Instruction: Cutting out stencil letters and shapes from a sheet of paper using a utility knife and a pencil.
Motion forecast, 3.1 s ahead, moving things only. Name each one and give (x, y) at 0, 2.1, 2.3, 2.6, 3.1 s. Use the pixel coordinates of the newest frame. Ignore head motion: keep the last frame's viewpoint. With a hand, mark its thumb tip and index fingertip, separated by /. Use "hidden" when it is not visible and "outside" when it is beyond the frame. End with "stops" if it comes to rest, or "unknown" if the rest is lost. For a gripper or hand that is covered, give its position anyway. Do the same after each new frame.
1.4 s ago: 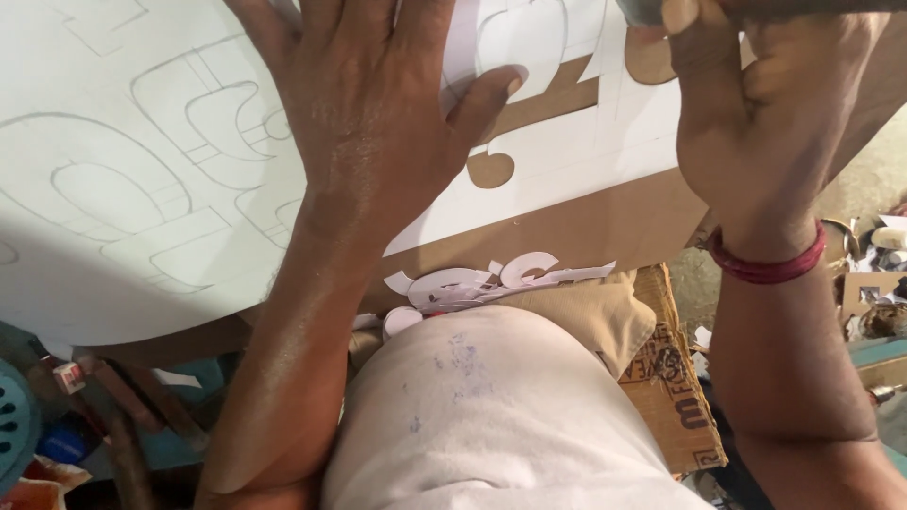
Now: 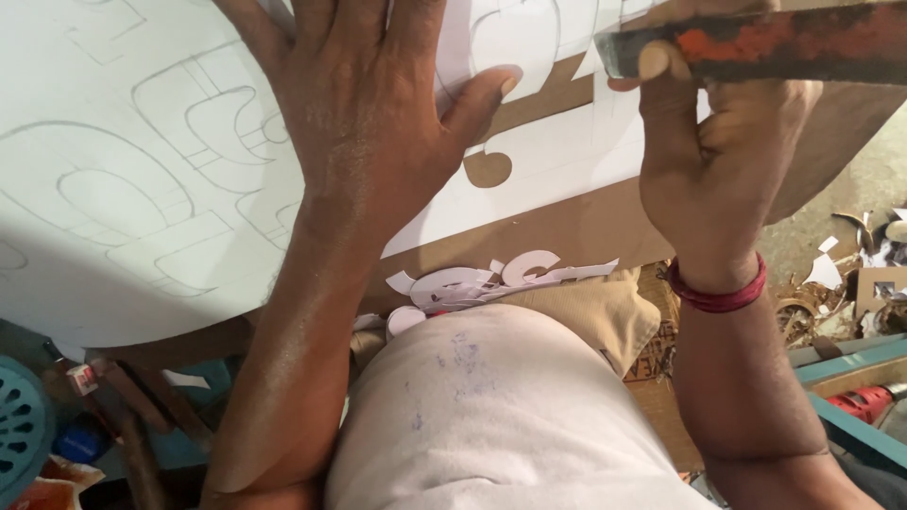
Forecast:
left hand: (497, 93)/outside (494, 37)/(428, 15) (494, 34)/(428, 4) (499, 34)/outside (494, 36)/outside

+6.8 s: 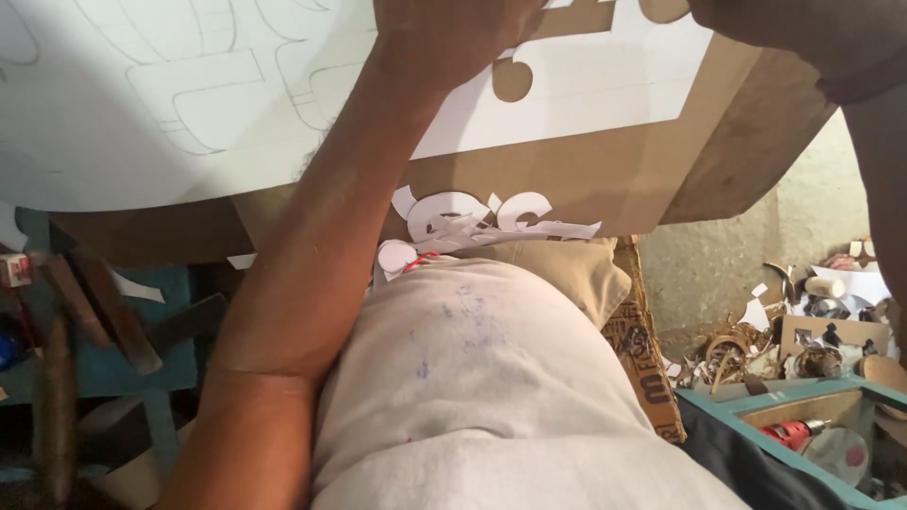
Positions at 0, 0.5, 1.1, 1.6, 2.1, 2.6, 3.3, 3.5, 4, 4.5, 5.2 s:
flat red-and-black metal knife: hidden hidden (713, 65) outside outside outside (824, 19) outside outside outside outside

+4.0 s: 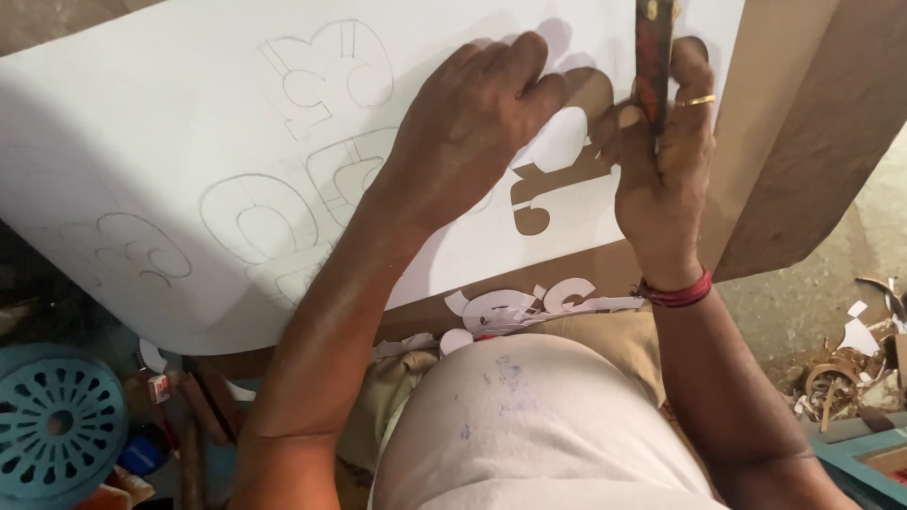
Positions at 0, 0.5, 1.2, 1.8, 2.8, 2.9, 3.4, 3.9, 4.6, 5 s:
flat red-and-black metal knife: (652, 64) (670, 62) (614, 50) hidden hidden hidden hidden hidden hidden (656, 140)
C-shaped white paper cutout: (536, 102) (529, 101) (537, 96) (531, 103) (526, 110) (523, 110) (519, 113) (520, 112) (512, 113) (507, 115)
left hand: (525, 102)/(542, 85) (511, 150)/(517, 102) (519, 139)/(518, 94) (508, 129)/(520, 78) (445, 131)/(461, 95) (442, 131)/(456, 98) (439, 135)/(450, 100) (446, 132)/(456, 97) (491, 137)/(497, 87) (495, 138)/(495, 89)
right hand: (639, 110)/(668, 62) (644, 98)/(714, 41) (579, 98)/(565, 73) (567, 106)/(560, 78) (572, 106)/(616, 135) (576, 109)/(615, 137) (576, 114)/(616, 140) (580, 111)/(620, 141) (563, 111)/(600, 136) (625, 163)/(639, 118)

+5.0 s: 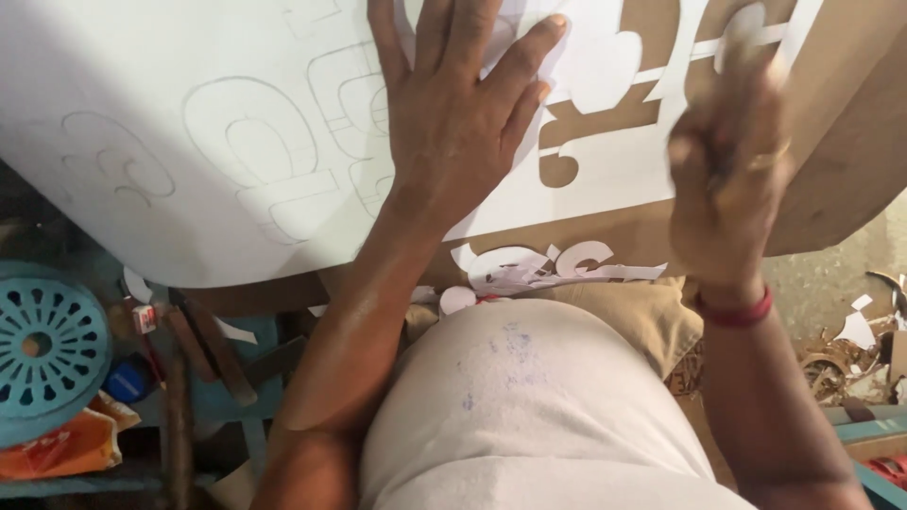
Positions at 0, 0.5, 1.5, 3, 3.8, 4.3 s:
flat red-and-black metal knife: (737, 99) (573, 268) (581, 278) (588, 281) stops
left hand: (544, 81)/(554, 19) (556, 75)/(565, 19) (556, 74)/(564, 20) (553, 82)/(564, 26) (550, 86)/(560, 32) (488, 83)/(498, 25)
right hand: (686, 126)/(718, 72) (583, 288)/(568, 246) (609, 294)/(586, 261) (610, 242)/(620, 217) (574, 137)/(573, 93) (576, 143)/(570, 95)

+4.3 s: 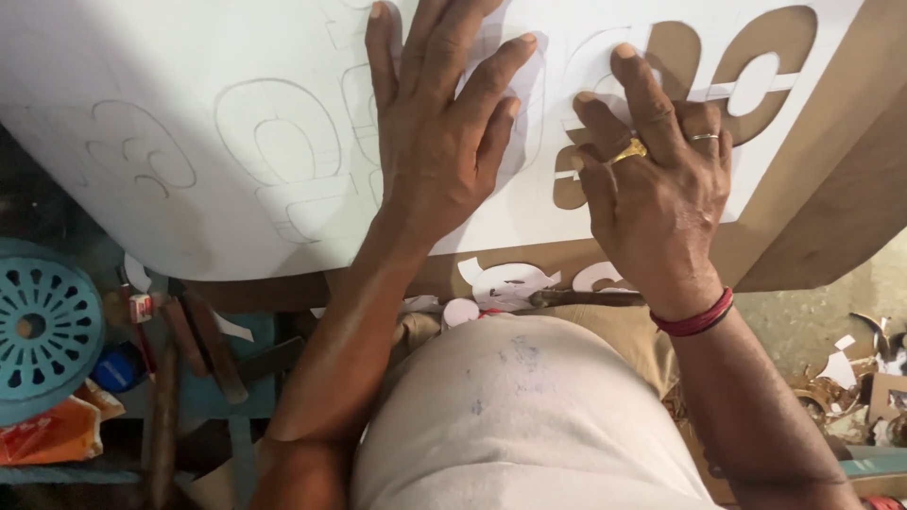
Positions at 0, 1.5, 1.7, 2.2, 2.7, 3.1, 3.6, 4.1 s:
left hand: (513, 96)/(529, 43) (506, 118)/(541, 64) (508, 115)/(534, 57) (514, 133)/(538, 80) (568, 100)/(575, 46) (568, 103)/(576, 53) stops
right hand: (590, 161)/(588, 115) (589, 154)/(583, 114) (588, 155)/(581, 115) (589, 146)/(587, 108) (588, 150)/(585, 108) (588, 164)/(594, 128) (615, 196)/(623, 168) (603, 190)/(610, 160)

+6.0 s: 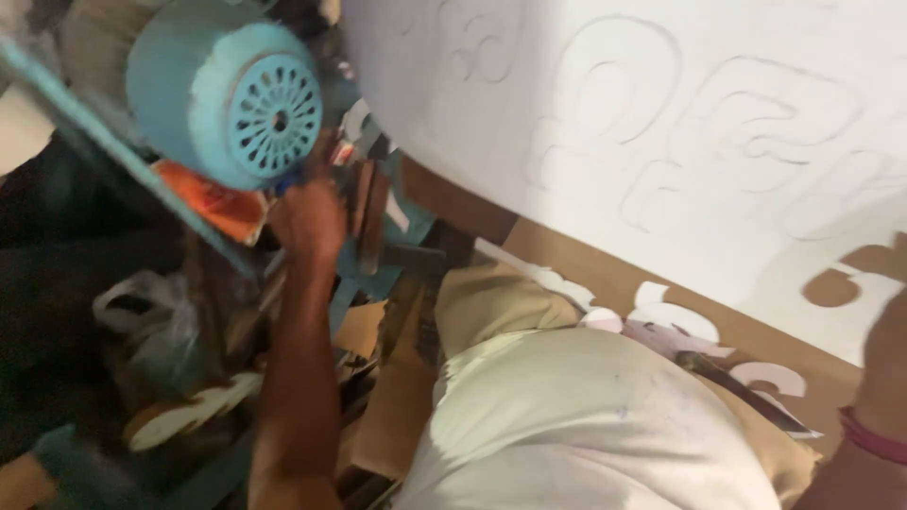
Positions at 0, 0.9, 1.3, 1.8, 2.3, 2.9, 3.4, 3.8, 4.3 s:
red pencil with black end: (335, 159) (277, 185) (271, 176) (450, 120) outside outside outside outside outside
left hand: (331, 191)/(325, 193) (264, 217)/(243, 229) (257, 216)/(247, 214) (340, 136)/(348, 123) outside outside outside outside outside
right hand: (862, 246)/(891, 224) (898, 243)/outside (906, 243)/outside outside outside outside stops

